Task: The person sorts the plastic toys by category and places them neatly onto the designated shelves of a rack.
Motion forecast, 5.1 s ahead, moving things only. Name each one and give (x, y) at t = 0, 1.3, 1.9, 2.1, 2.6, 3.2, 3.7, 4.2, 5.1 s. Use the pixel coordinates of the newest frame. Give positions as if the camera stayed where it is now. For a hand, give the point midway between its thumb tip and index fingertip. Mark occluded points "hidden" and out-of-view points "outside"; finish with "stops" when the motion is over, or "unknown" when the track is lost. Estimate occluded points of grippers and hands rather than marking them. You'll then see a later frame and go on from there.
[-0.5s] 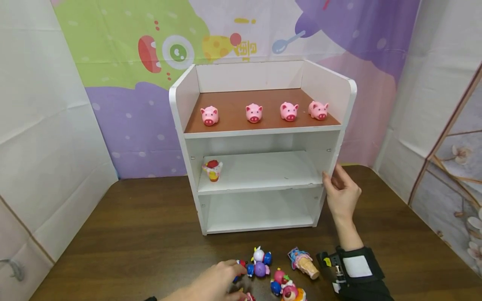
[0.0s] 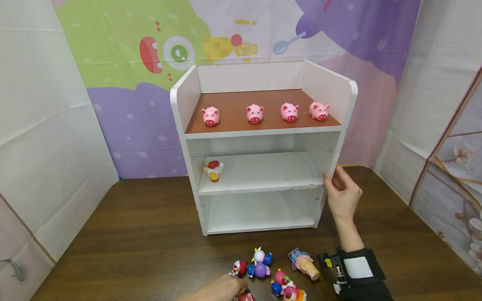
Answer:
pink bear cupcake figurine: (243, 295) (223, 255) (219, 260) (215, 259) (214, 265) (215, 265) (214, 265) (224, 248) (242, 185)
left hand: (243, 293) (225, 251) (219, 256) (219, 257) (219, 264) (218, 256) (218, 255) (227, 239) (245, 176)

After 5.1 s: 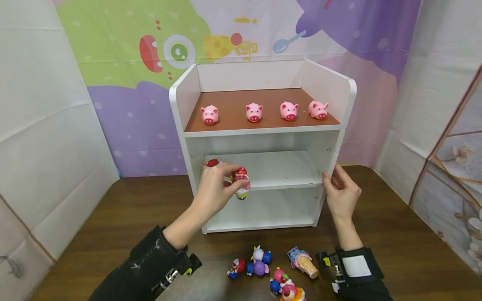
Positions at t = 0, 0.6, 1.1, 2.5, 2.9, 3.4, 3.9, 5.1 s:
pink bear cupcake figurine: (241, 183) (245, 165) (246, 163) stops
pink bear orange donut figurine: (292, 293) (292, 293) (292, 293) (292, 293) (292, 293) (292, 293) (292, 293) (276, 288)
left hand: (244, 174) (247, 157) (247, 155) (255, 170) (274, 232) (284, 278) (288, 282) (269, 276)

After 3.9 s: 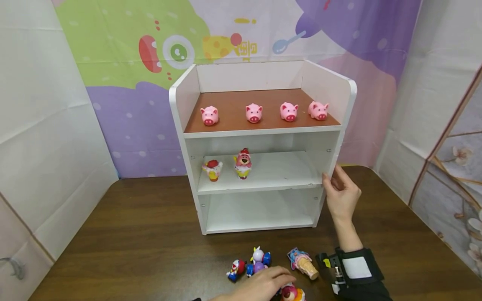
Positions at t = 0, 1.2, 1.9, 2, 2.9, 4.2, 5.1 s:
pink bear orange donut figurine: (292, 293) (276, 289) (271, 288) (269, 288) (270, 289) (275, 232) (276, 179)
left hand: (288, 283) (270, 277) (275, 276) (273, 275) (270, 274) (274, 218) (275, 168)

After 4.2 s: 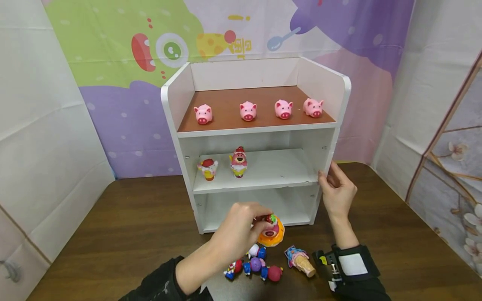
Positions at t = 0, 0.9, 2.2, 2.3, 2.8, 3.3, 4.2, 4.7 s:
pink bear orange donut figurine: (270, 231) (271, 177) (274, 165) stops
left hand: (270, 217) (270, 166) (271, 152) (270, 152) (268, 151) (272, 146) (209, 162) (189, 176)

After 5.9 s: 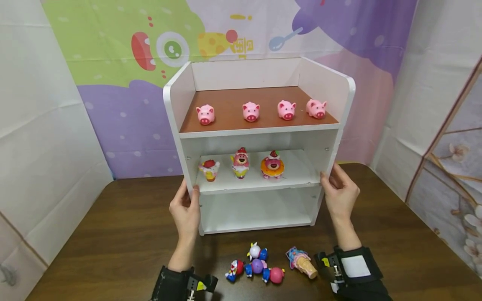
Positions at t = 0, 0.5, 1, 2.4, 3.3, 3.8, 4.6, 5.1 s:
blue Stitch ice cream cone toy: (301, 263) (301, 263) (301, 263) (301, 263) (296, 254) (285, 239) (296, 246) (296, 248)
right hand: (320, 165) (321, 170) (320, 178) (287, 247) (283, 242) (274, 231) (289, 238) (287, 239)

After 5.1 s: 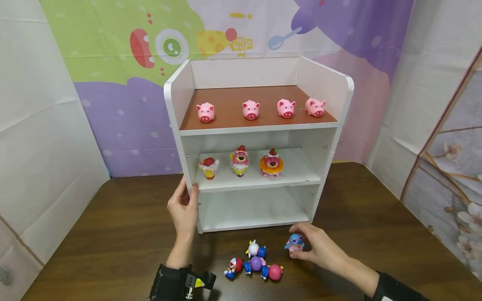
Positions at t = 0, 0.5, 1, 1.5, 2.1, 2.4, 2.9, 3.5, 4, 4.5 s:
blue Stitch ice cream cone toy: (294, 245) (294, 245) (294, 245) (297, 229) (307, 192) (308, 173) (303, 161) stops
right hand: (286, 237) (287, 233) (286, 235) (290, 220) (299, 186) (300, 168) (295, 154) (294, 152) stops

